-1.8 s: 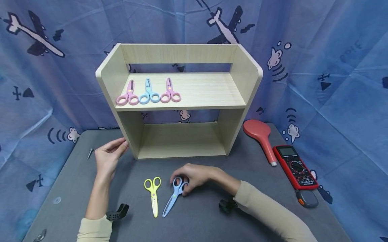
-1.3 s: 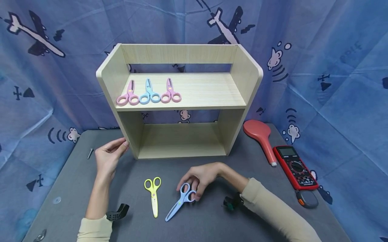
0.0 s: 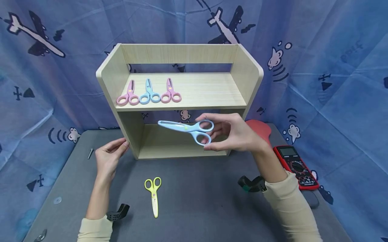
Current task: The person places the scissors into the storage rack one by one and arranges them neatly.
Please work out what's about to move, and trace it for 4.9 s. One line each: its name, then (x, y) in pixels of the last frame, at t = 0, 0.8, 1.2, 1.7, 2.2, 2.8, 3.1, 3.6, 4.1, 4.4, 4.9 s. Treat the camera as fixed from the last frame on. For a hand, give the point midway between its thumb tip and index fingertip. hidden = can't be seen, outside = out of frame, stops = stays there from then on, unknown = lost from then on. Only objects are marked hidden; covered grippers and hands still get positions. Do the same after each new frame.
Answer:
blue scissors: (187, 128) (196, 84) (191, 85) (191, 87) stops
right hand: (208, 136) (205, 93) (198, 93) (199, 95) (198, 98) (200, 95) (201, 100) (185, 137) (166, 175) (162, 184) (162, 186)

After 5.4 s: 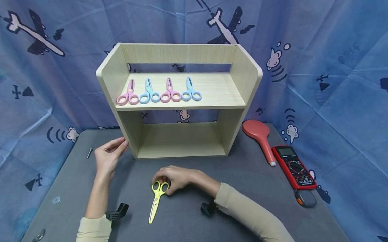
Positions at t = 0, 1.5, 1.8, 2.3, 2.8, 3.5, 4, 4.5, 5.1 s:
yellow scissors: (157, 198) (172, 198) (177, 198) (184, 164) (200, 97) (213, 87) (213, 89) stops
right hand: (166, 187) (183, 198) (191, 198) (199, 170) (209, 109) (217, 92) stops

